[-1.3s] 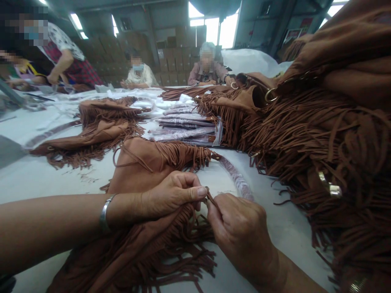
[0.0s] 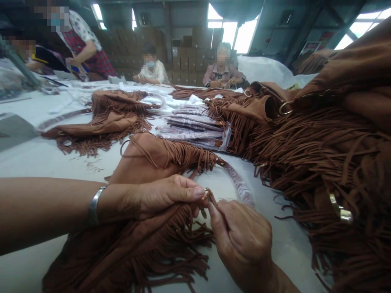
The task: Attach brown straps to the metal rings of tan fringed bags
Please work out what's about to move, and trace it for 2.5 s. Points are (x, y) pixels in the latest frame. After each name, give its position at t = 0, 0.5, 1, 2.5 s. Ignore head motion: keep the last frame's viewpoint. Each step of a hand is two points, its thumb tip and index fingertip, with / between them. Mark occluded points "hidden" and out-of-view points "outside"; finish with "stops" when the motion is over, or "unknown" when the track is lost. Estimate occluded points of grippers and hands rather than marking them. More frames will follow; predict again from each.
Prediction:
tan fringed bag: (139, 212) (141, 207) (140, 207) (118, 213)
plastic-wrapped brown strap: (243, 190) (240, 191) (240, 190) (221, 181)
left hand: (204, 196)/(210, 205) (198, 193)/(203, 205) (200, 195)/(201, 211) (189, 210)/(186, 243)
right hand: (214, 208)/(211, 216) (210, 207)/(210, 223) (211, 207)/(210, 222) (202, 212)/(208, 224)

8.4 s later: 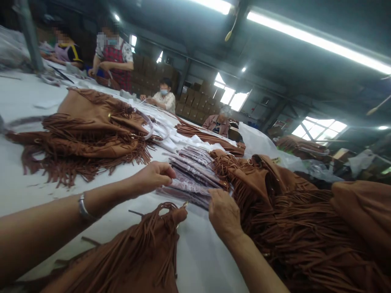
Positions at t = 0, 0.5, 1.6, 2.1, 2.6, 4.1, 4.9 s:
tan fringed bag: (131, 265) (131, 265) (131, 265) (131, 265) (131, 265) (121, 278) outside
plastic-wrapped brown strap: (189, 188) (170, 166) outside hidden hidden (223, 267) (223, 275)
left hand: (169, 181)/(173, 177) (176, 184)/(178, 184) (237, 247)/outside (275, 288)/outside unknown
right hand: (212, 200)/(206, 196) (185, 183)/(185, 184) unknown

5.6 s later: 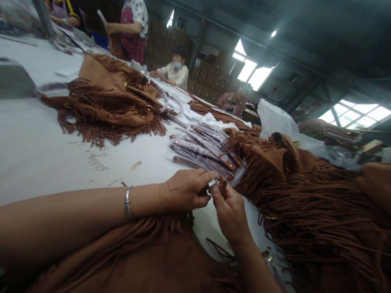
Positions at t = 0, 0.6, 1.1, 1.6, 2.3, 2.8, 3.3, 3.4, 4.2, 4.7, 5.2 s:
tan fringed bag: (153, 262) (144, 277) (144, 278) (145, 276) (148, 278) (146, 278) (146, 289) (146, 289) (148, 282) (150, 286) (149, 288)
plastic-wrapped brown strap: (232, 228) (234, 230) (232, 229) (226, 225) (246, 222) (240, 222) (241, 237) (242, 237) (235, 229) (239, 231) (245, 236)
left hand: (207, 194)/(217, 178) (205, 195)/(204, 190) (206, 197)/(217, 175) (206, 194)/(214, 175) (207, 207)/(207, 200) (207, 202)/(219, 181) (209, 222)/(213, 211) (207, 222)/(215, 207) (212, 205)/(211, 191) (207, 210)/(209, 199) (210, 206)/(212, 187)
right hand: (213, 185)/(211, 192) (218, 184)/(217, 195) (215, 183)/(215, 196) (217, 181)/(214, 187) (216, 192)/(226, 206) (213, 188)/(215, 202) (218, 205)/(220, 213) (219, 204)/(221, 209) (219, 186)/(220, 198) (216, 192)/(220, 204) (240, 184)/(220, 199)

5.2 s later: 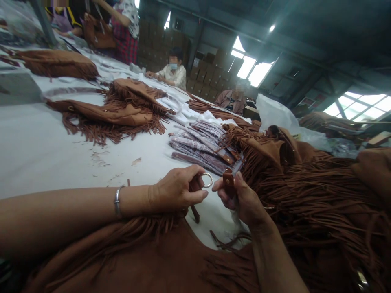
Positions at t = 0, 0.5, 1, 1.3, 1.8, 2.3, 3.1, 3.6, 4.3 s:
tan fringed bag: (147, 262) (138, 248) (139, 239) (139, 236) (142, 235) (139, 247) (141, 255) (140, 254) (138, 256)
plastic-wrapped brown strap: (238, 220) (231, 215) (226, 210) (227, 215) (226, 214) (221, 211) (224, 211) (226, 211) (220, 213)
left hand: (205, 193)/(207, 177) (195, 183)/(205, 165) (200, 182)/(203, 166) (195, 171)/(193, 160) (198, 178)/(197, 165) (196, 184)/(195, 176) (194, 189)/(201, 182) (189, 191)/(197, 183) (191, 192)/(194, 182)
right hand: (232, 172)/(215, 188) (211, 186)/(213, 189) (208, 179)/(210, 182) (206, 181)/(207, 184) (205, 178)/(205, 182) (201, 173)/(198, 178) (203, 178)/(199, 180) (207, 180)/(202, 183) (200, 184)/(195, 186)

